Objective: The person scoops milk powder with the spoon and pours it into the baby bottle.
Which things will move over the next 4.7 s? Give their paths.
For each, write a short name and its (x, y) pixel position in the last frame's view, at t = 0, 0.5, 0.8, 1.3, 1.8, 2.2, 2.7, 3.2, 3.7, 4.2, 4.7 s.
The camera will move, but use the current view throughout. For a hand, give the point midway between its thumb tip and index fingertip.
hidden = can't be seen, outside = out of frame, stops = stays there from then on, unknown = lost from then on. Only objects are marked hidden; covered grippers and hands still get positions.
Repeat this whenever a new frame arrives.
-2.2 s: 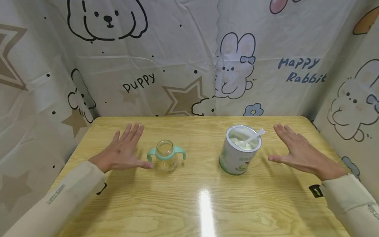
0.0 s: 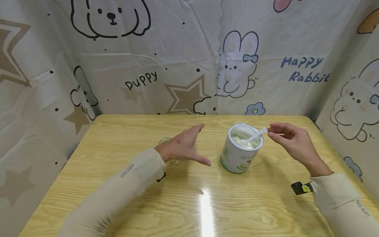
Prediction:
white plastic measuring spoon: (253, 137) (253, 137) (253, 137) (252, 138) (245, 141) (246, 141) (252, 133) (255, 134) (254, 134) (255, 130) (257, 127)
left hand: (207, 141) (218, 144) (225, 144) (237, 142) (238, 139) (239, 140) (239, 140) (239, 140) (238, 140) (228, 139) (220, 136)
right hand: (267, 130) (264, 130) (262, 130) (258, 132) (247, 138) (248, 136) (262, 125) (266, 125) (266, 125) (267, 122) (270, 120)

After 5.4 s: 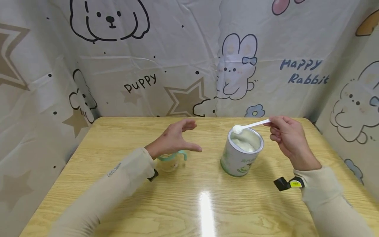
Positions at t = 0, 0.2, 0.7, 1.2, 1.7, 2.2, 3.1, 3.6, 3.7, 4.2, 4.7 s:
white plastic measuring spoon: (252, 125) (250, 124) (244, 124) (235, 124) (227, 125) (216, 125) (197, 128) (187, 128) (186, 128) (182, 134) (179, 139)
left hand: (198, 134) (193, 136) (180, 142) (173, 149) stops
right hand: (265, 118) (264, 118) (258, 117) (249, 119) (242, 120) (233, 120) (213, 121) (204, 122) (203, 122) (198, 127) (195, 133)

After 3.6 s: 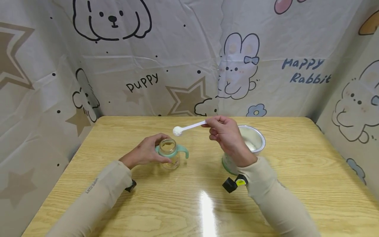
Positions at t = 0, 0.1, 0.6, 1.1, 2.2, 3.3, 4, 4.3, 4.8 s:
white plastic measuring spoon: (189, 127) (188, 127) (184, 133) (181, 138) (179, 143) (177, 143) (179, 141) (182, 138) (194, 133)
left hand: (172, 150) (172, 150) (172, 150) (172, 150) (172, 150) (173, 150) (173, 150) (173, 149) (178, 143)
right hand: (206, 121) (205, 122) (200, 127) (197, 132) (192, 136) (191, 139) (193, 136) (197, 132) (209, 128)

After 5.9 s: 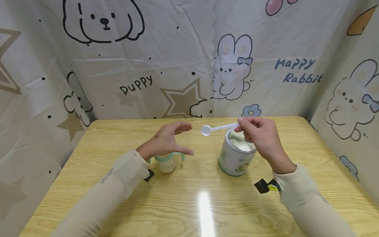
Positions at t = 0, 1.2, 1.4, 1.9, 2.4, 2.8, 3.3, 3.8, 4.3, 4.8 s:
white plastic measuring spoon: (220, 128) (254, 130) (256, 132) (254, 135) (248, 139) (242, 138) (240, 140) (242, 140) (250, 138) (250, 138)
left hand: (192, 139) (223, 142) (227, 142) (233, 140) (236, 142) stops
right hand: (235, 122) (267, 123) (268, 124) (263, 126) (253, 129) (243, 131) (239, 134) (249, 131) (263, 132) (263, 134)

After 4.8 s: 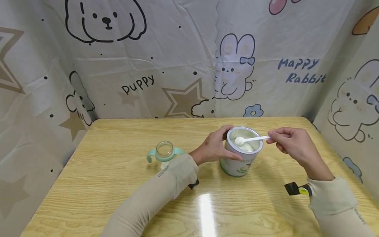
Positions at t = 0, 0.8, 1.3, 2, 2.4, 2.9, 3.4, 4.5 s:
white plastic measuring spoon: (252, 139) (254, 136) (256, 131) (246, 127) (239, 126) (228, 125) (220, 126) (196, 131)
left hand: (238, 142) (229, 139) (217, 136) (200, 134) (192, 135) (184, 140) (177, 144) (171, 149)
right hand: (266, 134) (268, 131) (270, 127) (262, 122) (254, 121) (243, 120) (234, 120) (210, 125)

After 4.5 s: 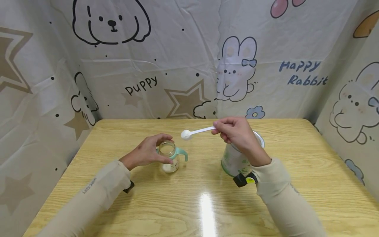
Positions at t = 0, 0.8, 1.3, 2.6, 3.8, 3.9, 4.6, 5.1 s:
white plastic measuring spoon: (198, 131) (184, 136) (180, 140) (177, 145) (198, 130) (204, 128) (241, 129) (248, 129)
left hand: (174, 149) (173, 150) (173, 150) (173, 150) (176, 145) (178, 142) (200, 137) (208, 138)
right hand: (212, 125) (197, 129) (192, 132) (189, 142) (212, 123) (219, 122) (256, 122) (262, 125)

